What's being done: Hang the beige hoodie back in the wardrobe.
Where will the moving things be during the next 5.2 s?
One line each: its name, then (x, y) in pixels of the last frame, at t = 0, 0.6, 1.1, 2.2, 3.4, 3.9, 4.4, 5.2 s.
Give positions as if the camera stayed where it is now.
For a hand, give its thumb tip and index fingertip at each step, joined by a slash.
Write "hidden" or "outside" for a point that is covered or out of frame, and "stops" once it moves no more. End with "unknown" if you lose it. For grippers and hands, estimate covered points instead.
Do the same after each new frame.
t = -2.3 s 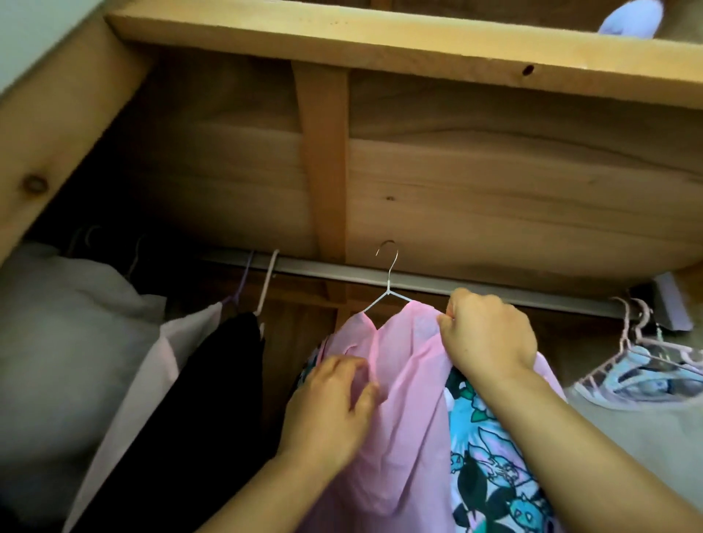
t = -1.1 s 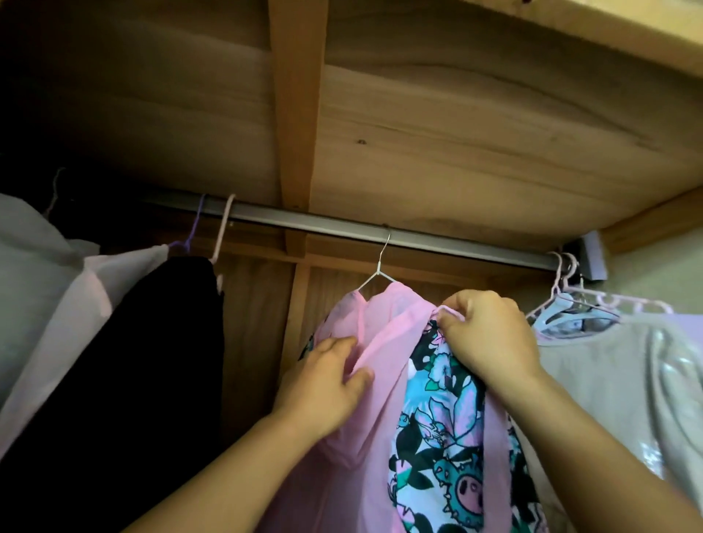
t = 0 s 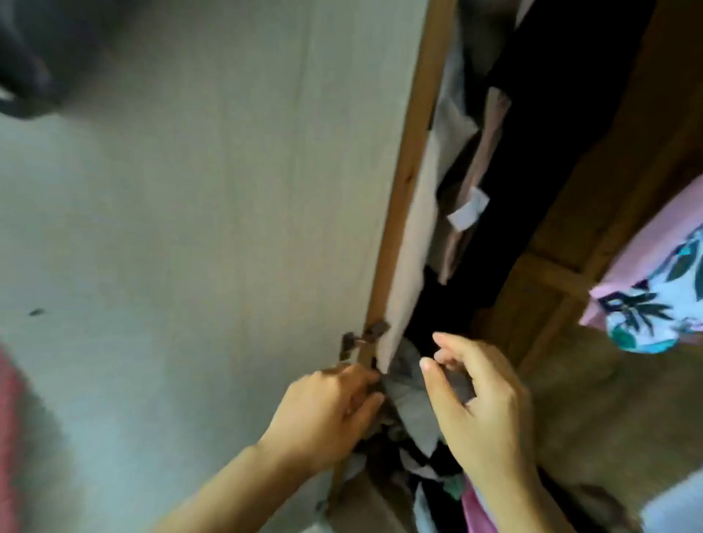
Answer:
beige hoodie: hidden outside outside outside hidden hidden (386, 329) (494, 188)
left hand: (383, 390)/(382, 368) outside unknown
right hand: (431, 356)/(430, 338) outside unknown

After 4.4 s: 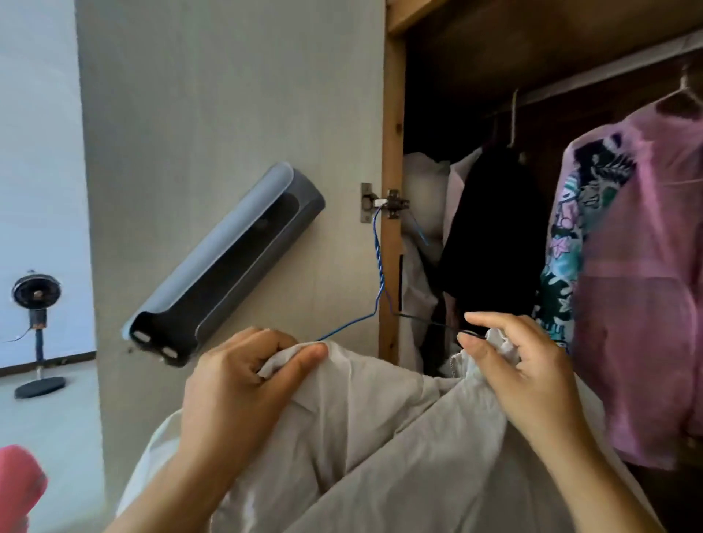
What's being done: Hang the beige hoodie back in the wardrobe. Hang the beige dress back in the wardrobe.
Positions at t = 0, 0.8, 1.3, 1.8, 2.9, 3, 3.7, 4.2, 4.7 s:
beige hoodie: (373, 462) (439, 355) (523, 342) (670, 289) (673, 217) (665, 222) (661, 249) (619, 289) (619, 289)
left hand: (320, 346)/(304, 344) (367, 264)/(371, 262) (464, 246)/(463, 237) (622, 120)/(625, 117) (604, 91)/(604, 90) (610, 92)/(611, 92) (635, 172)/(618, 141) (538, 359)/(538, 338) outside
right hand: (465, 337)/(462, 317) (502, 261)/(521, 240) outside/(680, 252) outside outside outside outside (592, 339)/(602, 324) outside

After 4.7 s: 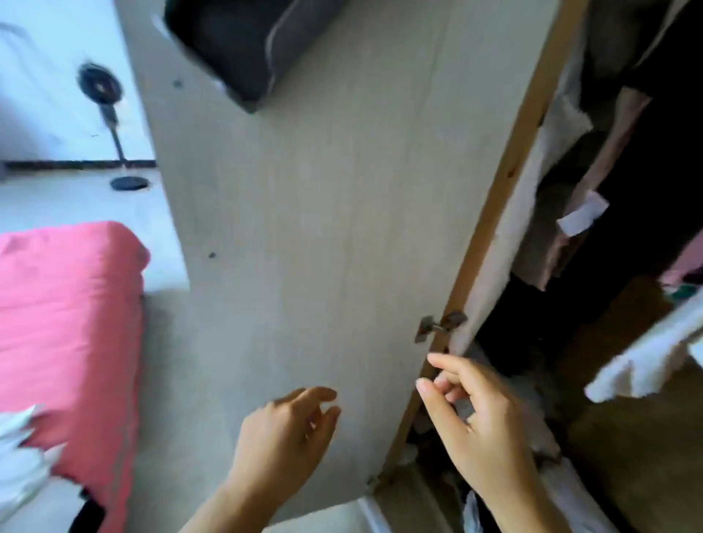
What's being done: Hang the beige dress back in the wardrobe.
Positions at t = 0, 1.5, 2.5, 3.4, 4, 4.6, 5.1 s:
beige sleeveless dress: hidden outside outside outside outside (363, 397) (698, 106)
left hand: (338, 413)/(339, 403) outside outside outside unknown
right hand: (423, 381)/(423, 360) outside outside outside outside outside outside

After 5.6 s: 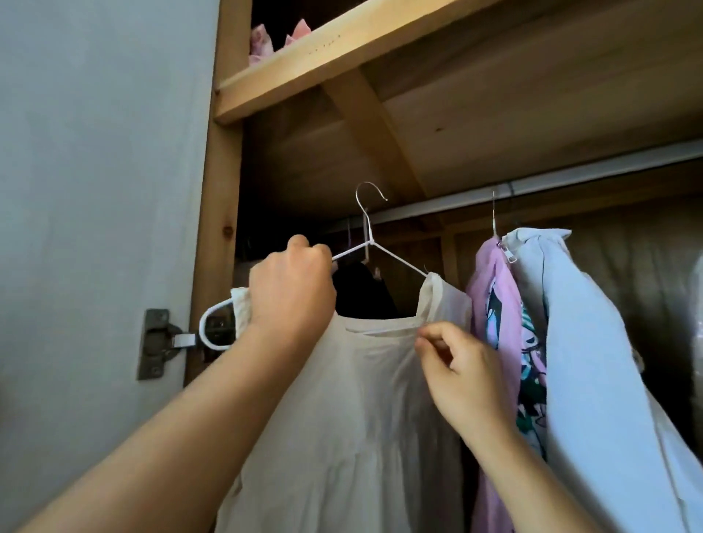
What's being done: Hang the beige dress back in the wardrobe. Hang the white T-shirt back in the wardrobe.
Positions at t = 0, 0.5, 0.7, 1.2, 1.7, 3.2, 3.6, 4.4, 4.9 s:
beige sleeveless dress: (357, 429) (362, 357) (369, 356) (371, 358) (375, 437) stops
left hand: (331, 257)/(319, 259) (330, 245)/(329, 236) (333, 247)/(336, 240) (351, 264)/(349, 254) (355, 418)/(348, 394) unknown
right hand: (418, 342)/(414, 339) (433, 306)/(432, 309) (427, 304)/(428, 309) (428, 305)/(430, 310) (387, 398)/(385, 393) unknown

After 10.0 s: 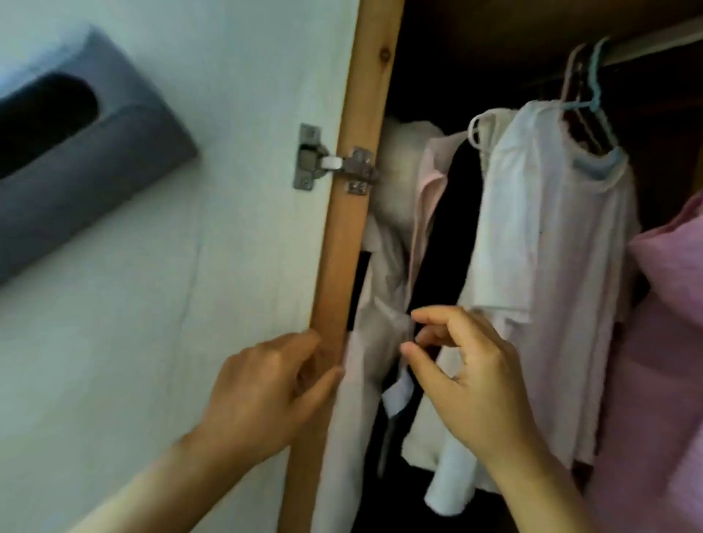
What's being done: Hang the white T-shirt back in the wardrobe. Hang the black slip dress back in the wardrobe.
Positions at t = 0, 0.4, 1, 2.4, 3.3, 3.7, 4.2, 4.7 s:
left hand: (345, 373)/(331, 364) outside unknown
right hand: (406, 346)/(410, 317) outside unknown

